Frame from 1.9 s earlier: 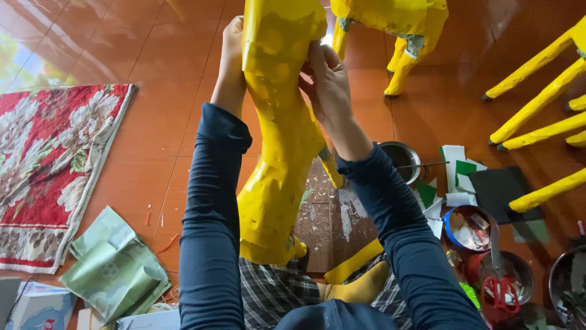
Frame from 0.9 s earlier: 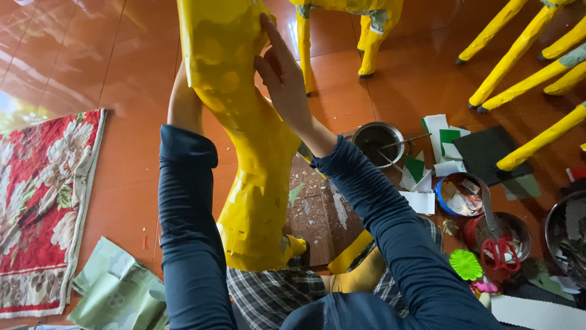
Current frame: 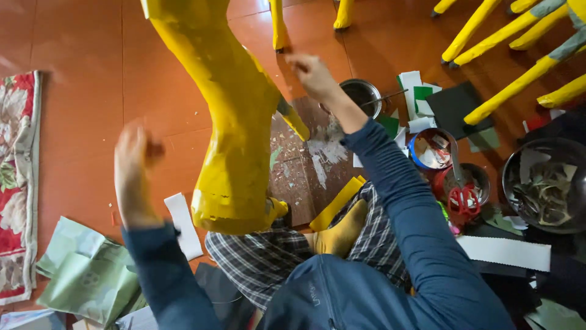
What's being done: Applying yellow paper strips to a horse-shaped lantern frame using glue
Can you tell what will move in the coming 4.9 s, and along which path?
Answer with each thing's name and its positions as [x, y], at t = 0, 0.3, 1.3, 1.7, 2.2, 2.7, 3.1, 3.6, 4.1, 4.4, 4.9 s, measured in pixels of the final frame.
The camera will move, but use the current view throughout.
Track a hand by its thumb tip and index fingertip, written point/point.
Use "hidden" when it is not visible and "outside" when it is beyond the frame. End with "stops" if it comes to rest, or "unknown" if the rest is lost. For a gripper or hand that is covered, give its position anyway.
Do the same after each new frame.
yellow horse-shaped lantern frame: [236, 105] [236, 105] [235, 78] [271, 75] [296, 95] [297, 100] [294, 104] [260, 115] [296, 87] [298, 89] [279, 101]
left hand: [139, 126]/[146, 124] [210, 227]/[226, 228] [260, 166]/[254, 159] [289, 163]/[274, 151] [283, 170]/[272, 152] [275, 161]/[264, 143] [274, 155]/[260, 140] [266, 187]/[245, 172] [261, 128]/[252, 117] [253, 129]/[264, 123] [266, 140]/[250, 124]
right hand: [290, 68]/[283, 55] [301, 105]/[294, 76] [269, 131]/[274, 124] [266, 155]/[265, 129] [323, 150]/[325, 126] [319, 144]/[323, 129] [315, 143]/[321, 120] [325, 172]/[329, 160] [310, 123]/[312, 108] [307, 131]/[317, 121] [304, 134]/[309, 114]

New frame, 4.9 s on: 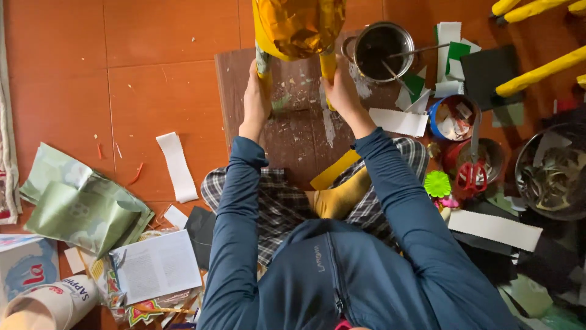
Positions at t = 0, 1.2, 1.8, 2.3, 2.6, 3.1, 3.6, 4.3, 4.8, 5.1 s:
yellow horse-shaped lantern frame: [298, 29] [270, 104] stops
yellow paper strip with white back (first): [335, 171] [345, 167] [295, 122] [295, 142] [297, 142] [295, 138] [293, 133] [304, 153] stops
thin glue applicator stick: [396, 76] [393, 79] [376, 82] [365, 163] [295, 141] [286, 155] [307, 186] [285, 136] [299, 133] [297, 157]
left hand: [273, 78]/[257, 55] [321, 169]/[324, 168] [293, 149]/[288, 135] [301, 164]/[282, 154] [304, 170]/[288, 161] [299, 158]/[302, 159] [297, 155]/[299, 159] [307, 169]/[305, 174] [303, 167]/[301, 171] [304, 166]/[300, 171]
right hand: [320, 78]/[331, 53] [383, 101]/[388, 85] [385, 111]/[377, 111] [385, 157]/[378, 160] [332, 155]/[321, 145] [327, 177]/[318, 166] [336, 200]/[330, 194] [318, 155]/[310, 147] [333, 148]/[328, 140] [338, 168]/[329, 163]

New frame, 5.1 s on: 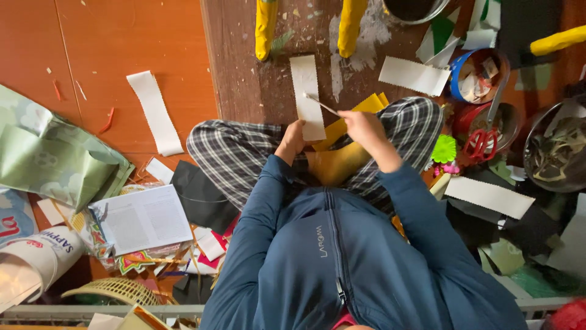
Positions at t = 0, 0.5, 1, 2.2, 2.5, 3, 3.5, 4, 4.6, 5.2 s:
yellow horse-shaped lantern frame: [309, 20] [309, 20] [309, 20] [309, 20] [309, 20] outside outside outside outside outside
yellow paper strip with white back (first): [308, 96] [316, 101] [352, 103] hidden hidden hidden hidden hidden hidden hidden
thin glue applicator stick: [322, 105] [456, 35] hidden hidden hidden hidden hidden hidden hidden hidden
left hand: [307, 115]/[301, 119] [310, 107]/[319, 115] [317, 98]/[311, 69] unknown
right hand: [349, 119]/[339, 113] [418, 53]/[427, 26] [361, 98]/[360, 98] unknown

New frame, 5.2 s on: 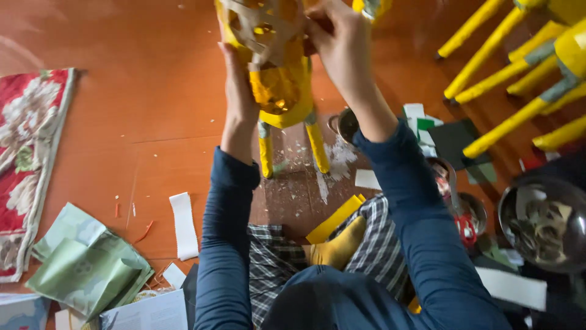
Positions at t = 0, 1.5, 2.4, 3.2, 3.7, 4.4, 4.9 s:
yellow horse-shaped lantern frame: [275, 73] [288, 112] [292, 125] [281, 134] stops
stack of yellow paper strips with white backs: [334, 219] [334, 219] [334, 219] [348, 252] [343, 260] [337, 228] [311, 248]
left hand: [223, 51]/[249, 35] [228, 92]/[235, 83] [278, 157]/[270, 137] [305, 246]/[298, 231] [319, 267]/[316, 264] [325, 253]/[325, 250] [315, 252]/[308, 236]
right hand: [303, 21]/[300, 19] [344, 103]/[342, 88] [314, 138]/[312, 141] [369, 227]/[371, 220] [368, 229]/[372, 222] [367, 214]/[364, 207] [325, 256]/[332, 273]

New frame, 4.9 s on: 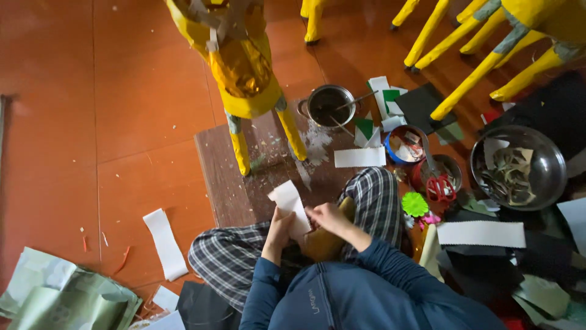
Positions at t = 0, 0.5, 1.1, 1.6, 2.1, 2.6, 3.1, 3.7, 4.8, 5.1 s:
yellow paper strip with white back (second): hidden hidden [329, 197] [330, 193] [282, 191] [292, 196] [291, 190] [286, 181] [292, 191] [291, 191]
stack of yellow paper strips with white backs: [291, 207] [328, 195] stops
thin glue applicator stick: [342, 126] [342, 126] [339, 125] [329, 125] [333, 128] [302, 192] [286, 174] [300, 209] [289, 169] [283, 174]
left hand: [295, 210]/[286, 198] [315, 212]/[312, 208] [309, 211]/[308, 204] [311, 205]/[308, 205] [289, 208]/[284, 208] [296, 211]/[291, 208] [297, 208]/[292, 205] [289, 201]/[295, 198] [295, 207]/[298, 205] [307, 208]/[305, 206]
right hand: [304, 209]/[314, 223] [339, 172]/[342, 170] [345, 136]/[344, 124] [339, 146]/[340, 137] [349, 152]/[343, 149] [328, 206]/[322, 197] [314, 182]/[305, 180] [332, 223]/[324, 218] [314, 185]/[304, 176] [307, 192]/[296, 183]

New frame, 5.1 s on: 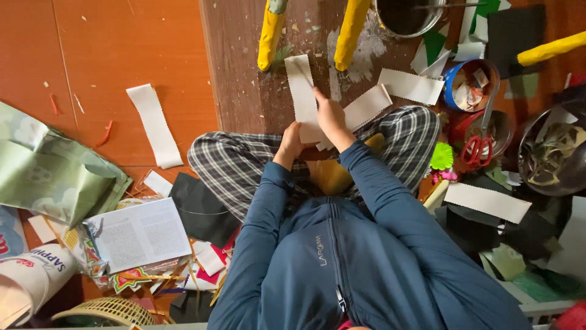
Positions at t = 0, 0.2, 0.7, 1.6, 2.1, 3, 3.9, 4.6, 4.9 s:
yellow horse-shaped lantern frame: [313, 20] [313, 20] [313, 20] [313, 20] [313, 20] outside outside [424, 73] [424, 73]
yellow paper strip with white back (second): [303, 96] [300, 97] [300, 88] [328, 107] [466, 71] hidden outside hidden hidden
stack of yellow paper strips with white backs: [359, 111] [359, 111] [359, 111] [359, 111] [359, 111] [359, 111] [359, 111] [359, 111] [343, 136]
thin glue applicator stick: [306, 76] [324, 81] [342, 137] [467, 139] stops
left hand: [317, 124]/[312, 118] [298, 116]/[299, 113] [295, 89]/[303, 77] [309, 100]/[279, 61] [214, 93]/[212, 89] unknown
right hand: [323, 104]/[313, 87] [336, 108]/[331, 92] [358, 146]/[351, 128] [343, 95]/[340, 96] outside unknown

